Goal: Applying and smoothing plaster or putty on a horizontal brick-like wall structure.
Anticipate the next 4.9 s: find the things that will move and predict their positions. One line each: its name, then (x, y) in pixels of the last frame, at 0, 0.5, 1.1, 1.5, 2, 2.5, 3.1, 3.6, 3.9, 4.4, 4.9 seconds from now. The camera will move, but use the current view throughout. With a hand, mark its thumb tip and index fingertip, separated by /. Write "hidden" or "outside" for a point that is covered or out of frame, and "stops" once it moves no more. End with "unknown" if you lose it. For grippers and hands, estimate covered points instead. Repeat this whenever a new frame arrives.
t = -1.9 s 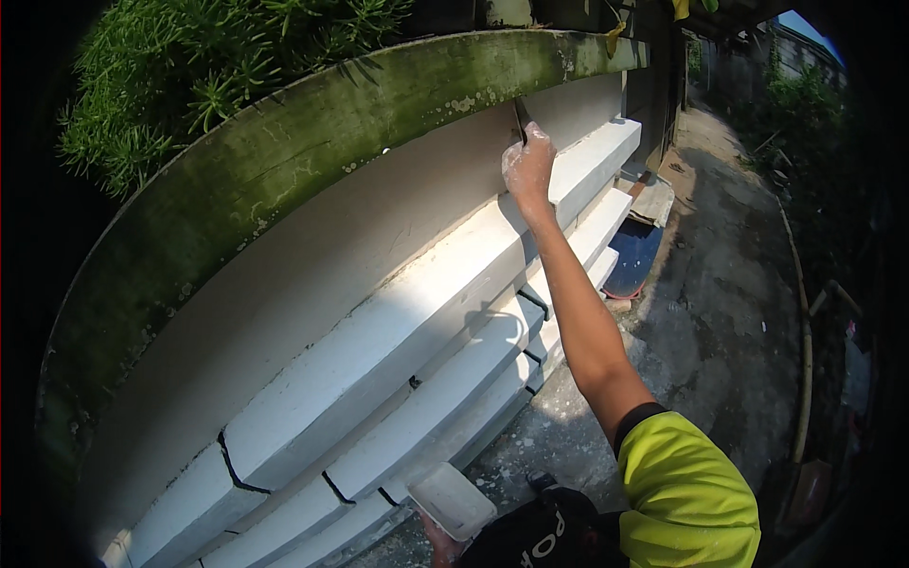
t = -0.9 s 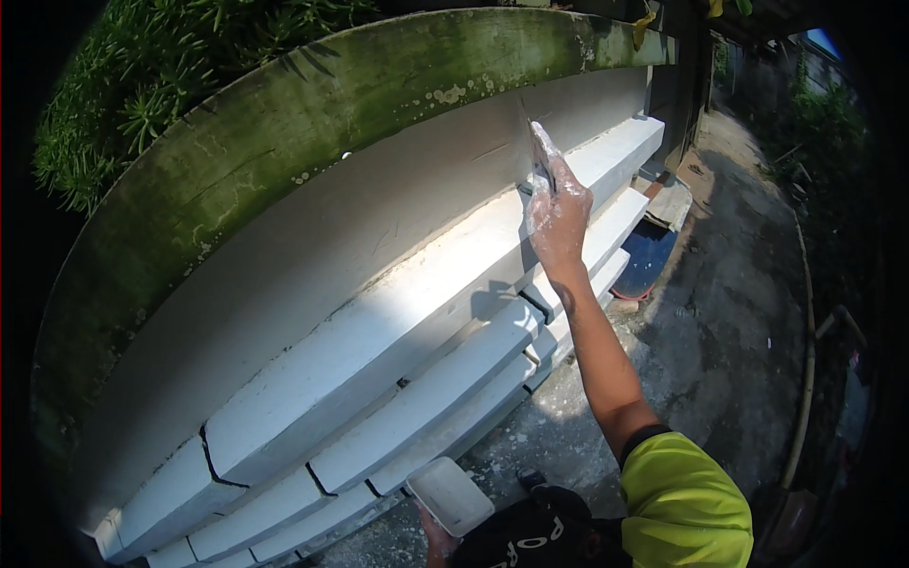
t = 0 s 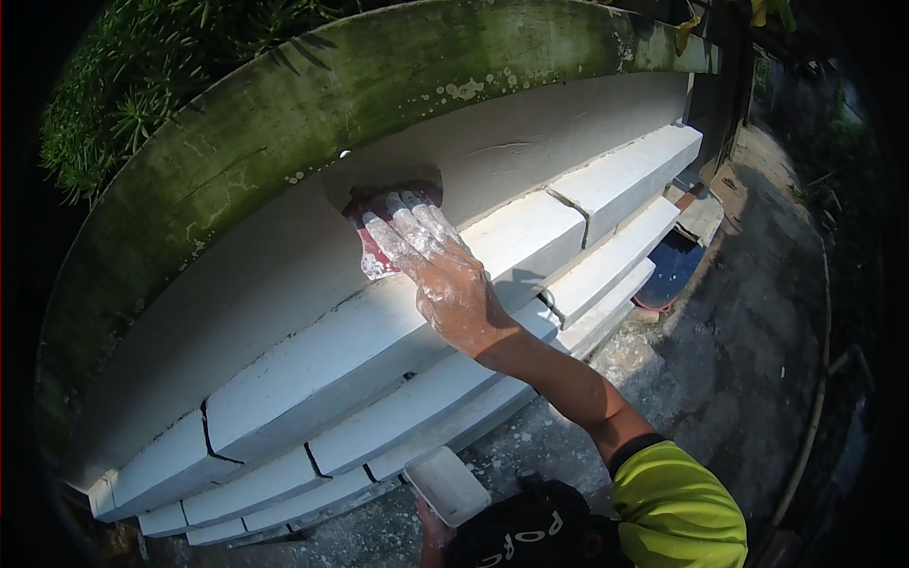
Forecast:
red putty scraper: (384, 206) (475, 162) (343, 263) (454, 150) (562, 132) (607, 150) (660, 127) (608, 128) (652, 97) (679, 112) (638, 245)
white plastic putty tub: (447, 486) (447, 488) (462, 476) (454, 484) (439, 493) (435, 494) (444, 486) hidden hidden hidden (466, 470)
right hand: (423, 267)/(401, 231) (516, 207)/(481, 193) (410, 313)/(388, 285) (449, 209)/(442, 173) (540, 162)/(551, 147) (599, 187)/(608, 149) (655, 145)/(662, 133) (625, 165)/(625, 143) (647, 113)/(647, 108) (668, 127)/(672, 106) (653, 283)/(666, 254)

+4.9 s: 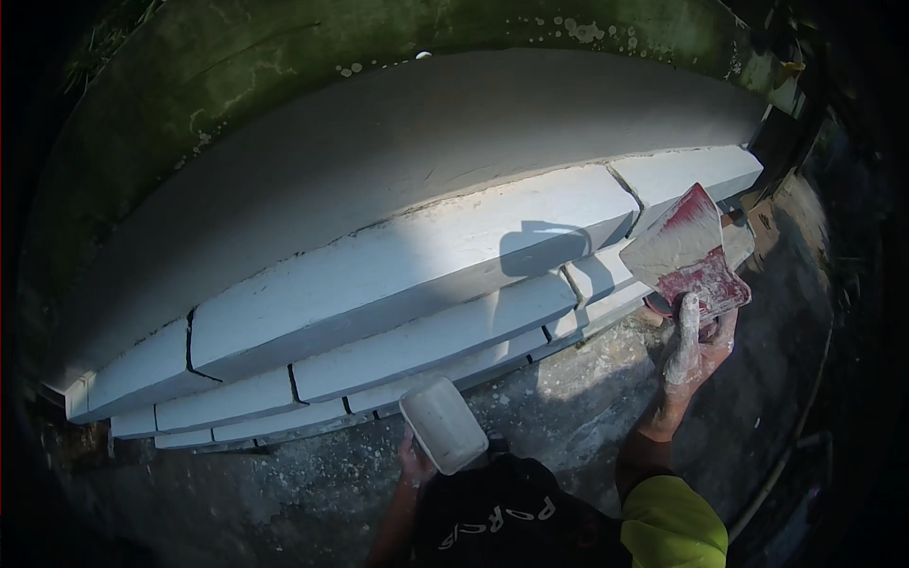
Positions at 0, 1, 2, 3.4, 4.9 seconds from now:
red putty scraper: (686, 256) (421, 447) (541, 439) (475, 416) (548, 385)
white plastic putty tub: (443, 425) (413, 434) (533, 437) (476, 416) (490, 403)
left hand: (404, 430)/(426, 417) (369, 417)/(402, 411) (492, 431)/(518, 422) (441, 398)/(471, 393) (453, 394)/(480, 382)
right hand: (690, 300)/(710, 275) (445, 470)/(454, 436) (539, 464)/(541, 441) (489, 429)/(505, 400) (568, 401)/(564, 371)

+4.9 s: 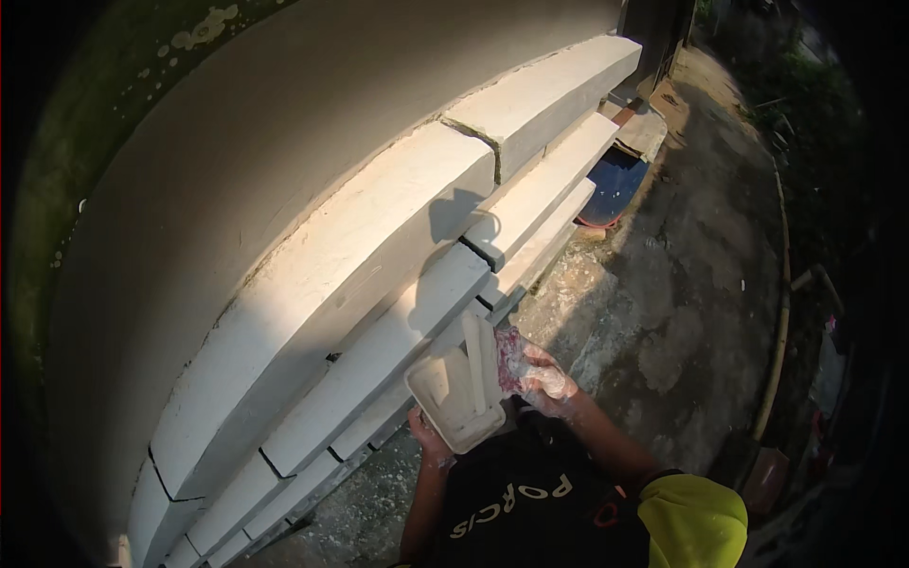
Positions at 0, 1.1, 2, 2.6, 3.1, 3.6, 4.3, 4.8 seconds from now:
red putty scraper: (497, 361) (613, 11) (527, 18) (626, 10) (606, 12) (574, 18) (637, 8) (631, 9)
right hand: (524, 370)/(509, 339) (606, 32)/(615, 11) (568, 50)/(566, 17) (616, 32)/(625, 6) (606, 41)/(615, 12) (587, 46)/(585, 14) (623, 23)/(628, 3) (624, 27)/(630, 5)

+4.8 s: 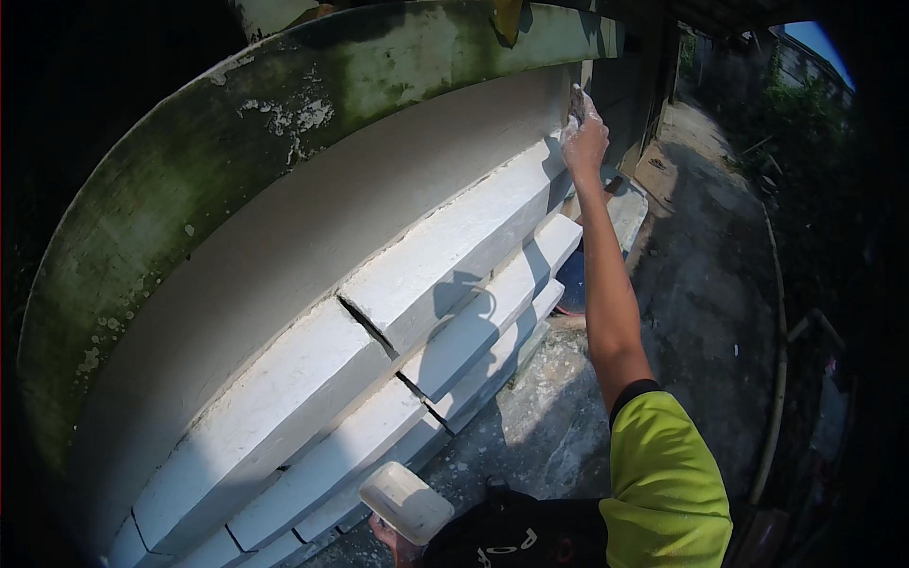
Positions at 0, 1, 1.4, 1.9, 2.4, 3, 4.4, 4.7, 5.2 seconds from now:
red putty scraper: (575, 102) (444, 194) (367, 174) (355, 181) (486, 131) (514, 117) (490, 138) (598, 90) (581, 98)
right hand: (568, 126)/(574, 97) (476, 228)/(473, 184) (377, 238)/(375, 216) (360, 244)/(360, 225) (468, 181)/(478, 166) (498, 157)/(506, 140) (527, 180)/(511, 140) (591, 109)/(596, 93) (579, 119)/(583, 92)

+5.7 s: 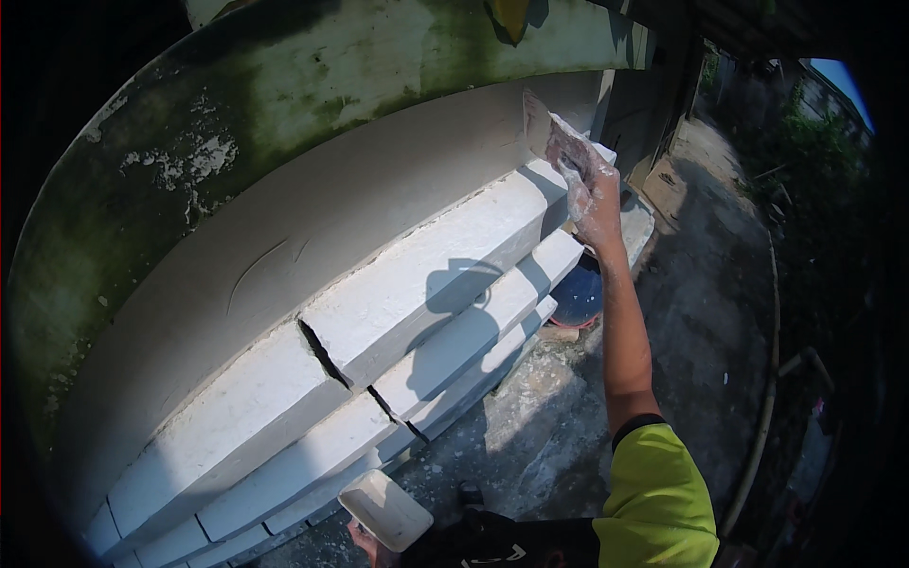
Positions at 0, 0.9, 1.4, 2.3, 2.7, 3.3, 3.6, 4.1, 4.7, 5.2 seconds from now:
red putty scraper: (550, 135) (532, 110) (523, 147) (298, 212) (295, 211) (376, 483) (454, 365) (179, 354) (252, 249) (355, 506)
white plastic putty tub: hidden (390, 512) (383, 521) (367, 537) (360, 543) (358, 531) (361, 518) (361, 526) (355, 531) (360, 503)
right hand: (570, 169)/(568, 135) (524, 147)/(531, 136) (520, 193)/(524, 141) (303, 272)/(306, 264) (358, 276)/(296, 249) (395, 511)/(408, 491) (447, 406)/(480, 371) (235, 415)/(210, 382) (284, 331)/(271, 297) (373, 527)/(373, 497)

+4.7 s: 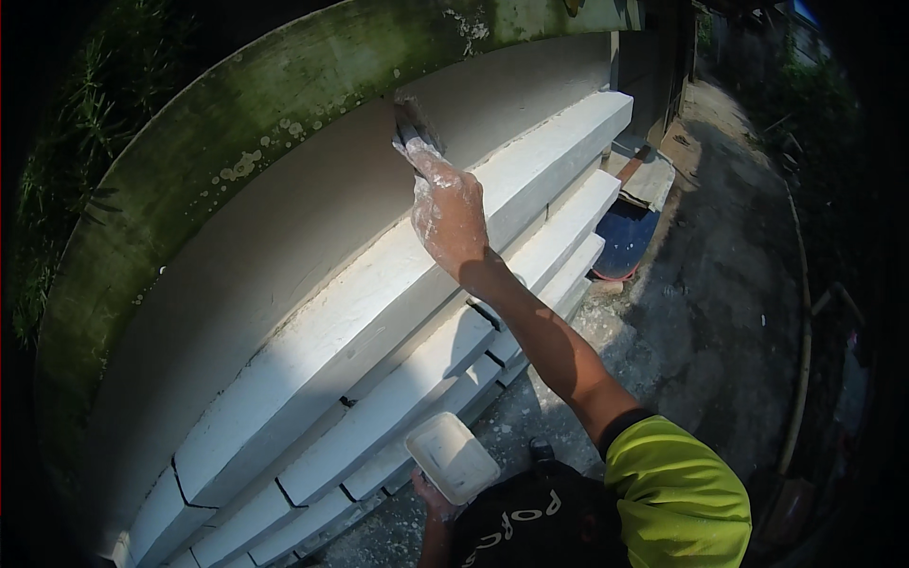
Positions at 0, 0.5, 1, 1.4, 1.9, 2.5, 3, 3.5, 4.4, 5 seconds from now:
red putty scraper: (411, 128) (468, 400) (451, 432) (444, 436) (455, 425) (520, 320) (470, 77) (495, 66) (532, 84) (377, 180)
white plastic putty tub: (452, 459) (457, 422) (451, 432) (451, 434) (448, 438) (477, 408) (478, 407) (477, 412) (476, 420) (469, 417)
left hand: (414, 464)/(437, 445) (417, 435)/(441, 415) (414, 446)/(438, 423) (414, 445)/(435, 425) (410, 447)/(433, 424) (429, 419)/(457, 396) (437, 416)/(460, 399) (436, 423)/(455, 404) (438, 429)/(455, 412) (426, 427)/(448, 406)
right hand: (432, 192)/(422, 165) (489, 419)/(486, 385) (475, 452)/(460, 429) (455, 440)/(452, 414) (478, 429)/(463, 409) (540, 340)/(532, 299) (508, 116)/(478, 94) (526, 111)/(498, 88) (536, 125)/(535, 93) (435, 231)/(414, 188)

